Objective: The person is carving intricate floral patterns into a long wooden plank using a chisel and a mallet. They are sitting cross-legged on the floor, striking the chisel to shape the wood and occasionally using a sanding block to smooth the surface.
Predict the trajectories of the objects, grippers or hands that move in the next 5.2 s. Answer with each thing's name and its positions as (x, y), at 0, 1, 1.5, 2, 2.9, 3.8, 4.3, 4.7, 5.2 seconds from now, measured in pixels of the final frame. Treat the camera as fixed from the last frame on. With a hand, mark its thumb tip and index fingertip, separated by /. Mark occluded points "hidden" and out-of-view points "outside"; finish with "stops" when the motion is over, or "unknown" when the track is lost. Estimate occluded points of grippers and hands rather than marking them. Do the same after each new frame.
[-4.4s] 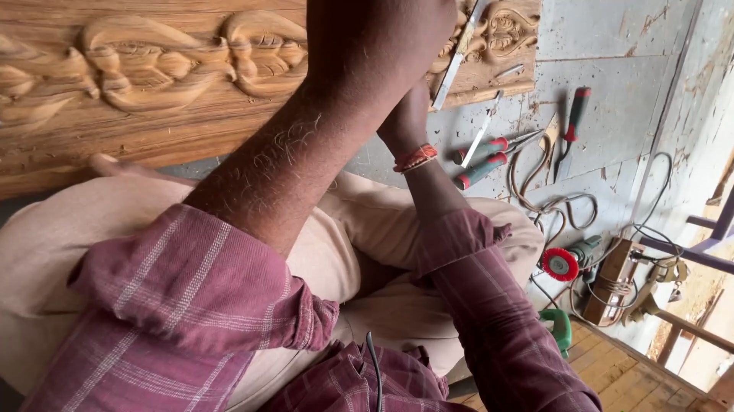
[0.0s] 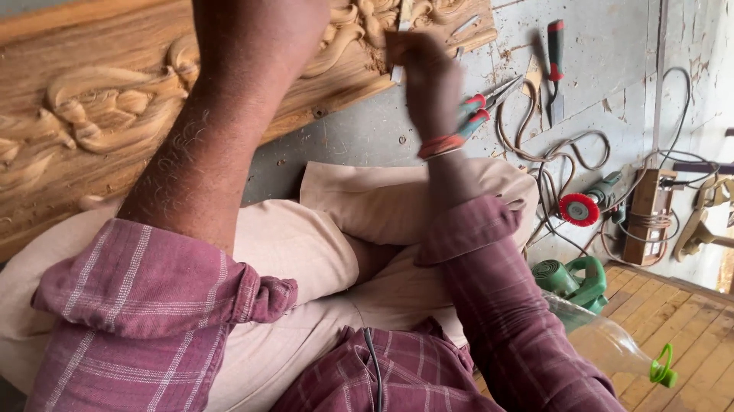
small folded piece of reddish sandpaper: (400, 48) (363, 27) hidden hidden (396, 24) hidden hidden (405, 62) (398, 57)
right hand: (398, 41)/(391, 32) (359, 43)/(356, 40) (350, 59)/(346, 58) (341, 67)/(342, 61) (383, 42)/(380, 25) (347, 51)/(332, 38) (357, 49)/(341, 45) (419, 71)/(414, 67) (400, 85)/(405, 66)

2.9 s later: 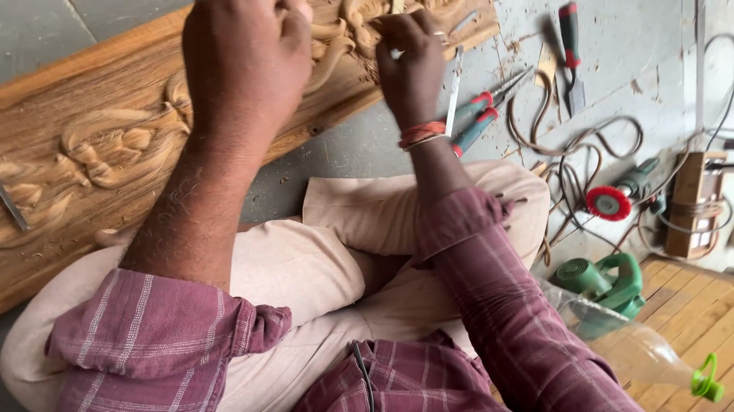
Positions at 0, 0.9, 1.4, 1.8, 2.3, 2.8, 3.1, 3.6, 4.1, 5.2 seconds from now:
small folded piece of reddish sandpaper: (384, 23) hidden hidden (389, 66) (382, 62) hidden hidden hidden hidden hidden
right hand: (373, 44)/(367, 27) (340, 59)/(323, 49) (348, 56)/(331, 55) (405, 74)/(401, 70) (389, 90)/(394, 68) (443, 52)/(456, 28) (522, 23)/(517, 3) (526, 32)/(519, 13) (522, 35)/(515, 18) (486, 34)/(478, 21)

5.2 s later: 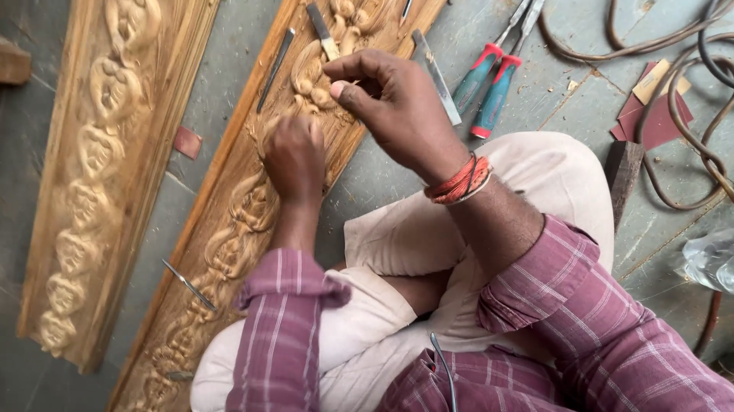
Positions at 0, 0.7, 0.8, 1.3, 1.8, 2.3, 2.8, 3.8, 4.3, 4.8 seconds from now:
left hand: (313, 139)/(307, 141) (300, 133)/(289, 129) (301, 134)/(291, 132) (300, 130)/(290, 128) (292, 126)/(287, 127) (281, 184)/(278, 185) (291, 182)/(293, 182) (305, 165)/(297, 165) (296, 143)/(285, 147) (247, 227)/(257, 226)
right hand: (337, 92)/(333, 75) (318, 103)/(314, 84) (318, 102)/(313, 84) (320, 104)/(317, 88) (317, 104)/(313, 87) (321, 105)/(317, 88) (317, 110)/(315, 92) (310, 117)/(310, 98) (323, 113)/(321, 94) (266, 244)/(259, 229)

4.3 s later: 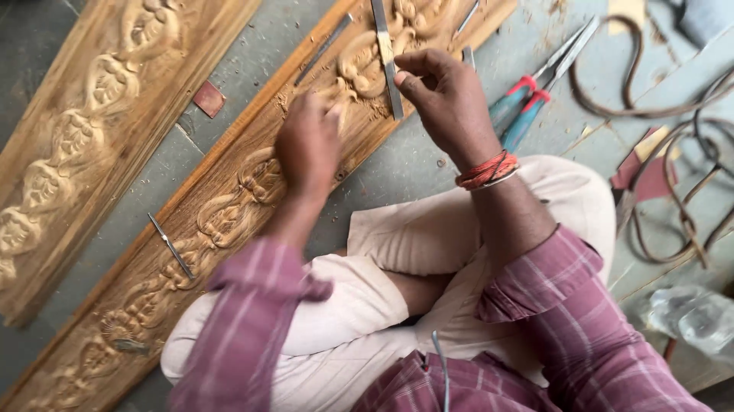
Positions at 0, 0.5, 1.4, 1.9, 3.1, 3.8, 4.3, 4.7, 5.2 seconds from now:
flat steel chisel with tape wrap: (387, 54) (387, 54) (387, 54) (387, 54) (387, 54) (356, 12) (246, 84) (235, 86) (247, 50)
left hand: (335, 107)/(324, 107) (267, 181)/(274, 183) (313, 212)/(303, 178) (314, 213)/(305, 183) (254, 184)/(258, 173) (226, 158)/(222, 167) (178, 132)/(170, 138) (176, 131)/(169, 134) (183, 130)/(175, 131)
right hand: (388, 79)/(389, 60) (285, 203)/(279, 186) (284, 101)/(273, 91) (272, 103)/(265, 104) (280, 163)/(277, 159) (333, 47)/(347, 6) (234, 127)/(233, 118) (227, 128)/(219, 119) (243, 94)/(238, 87)

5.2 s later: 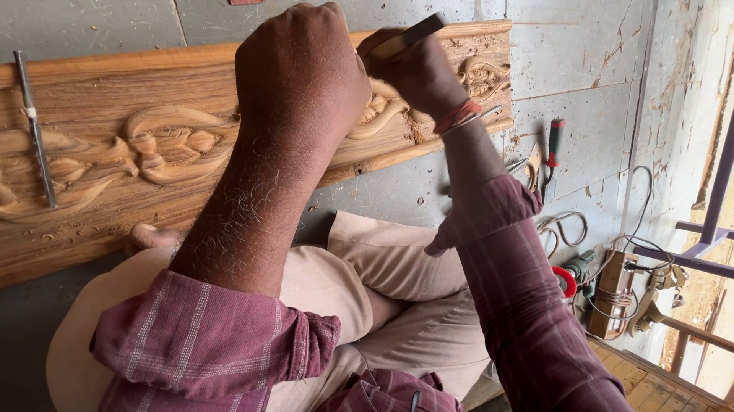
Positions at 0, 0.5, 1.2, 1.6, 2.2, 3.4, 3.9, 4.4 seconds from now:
flat steel chisel with tape wrap: (396, 45) (407, 52) (510, 133) (538, 92) (532, 112) (389, 65) (377, 59) (387, 60)
slim steel carving gouge: (419, 44) (419, 44) (419, 44) (407, 33) (282, 123) hidden hidden hidden
left hand: (345, 53)/(326, 42) (339, 51)/(323, 38) (373, 50)/(371, 45) (366, 49)/(359, 44) (220, 114)/(208, 116) outside outside outside
right hand: (366, 68)/(365, 58) (370, 63)/(371, 55) (465, 123)/(460, 122) (481, 85)/(477, 83) (491, 96)/(485, 87) (367, 79)/(370, 70) (355, 80)/(359, 86) (364, 76)/(360, 71)

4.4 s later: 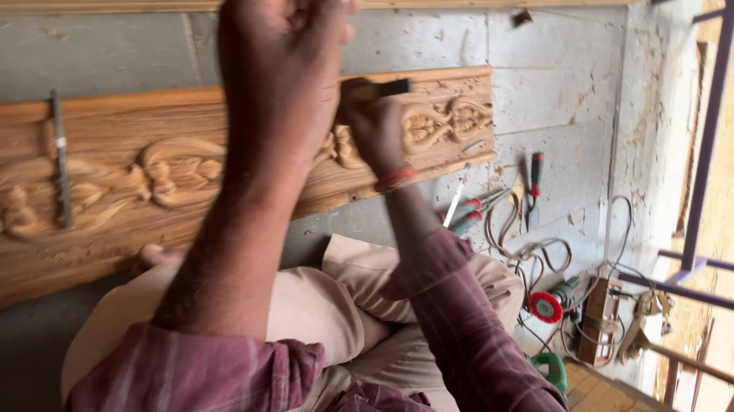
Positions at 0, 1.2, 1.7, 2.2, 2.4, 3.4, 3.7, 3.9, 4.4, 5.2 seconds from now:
flat steel chisel with tape wrap: (369, 90) (385, 95) (406, 88) (400, 89) (385, 99) (421, 122) (427, 118) (422, 113) (426, 116) (383, 102)
left hand: outside/(349, 17) (343, 8)/(352, 40) (332, 4)/(337, 50) (328, 9)/(334, 55) (324, 9)/(329, 51) (333, 6)/(334, 58) (332, 7)/(342, 45) (337, 12)/(345, 46) (334, 12)/(347, 44) (337, 21)/(334, 68)
right hand: (349, 104)/(345, 99) (374, 97)/(373, 96) (387, 91)/(387, 87) (378, 93)/(377, 90) (368, 101)/(369, 100) (399, 117)/(398, 112) (400, 113)/(401, 107) (403, 112)/(403, 108) (406, 119)/(408, 113) (358, 111)/(355, 99)

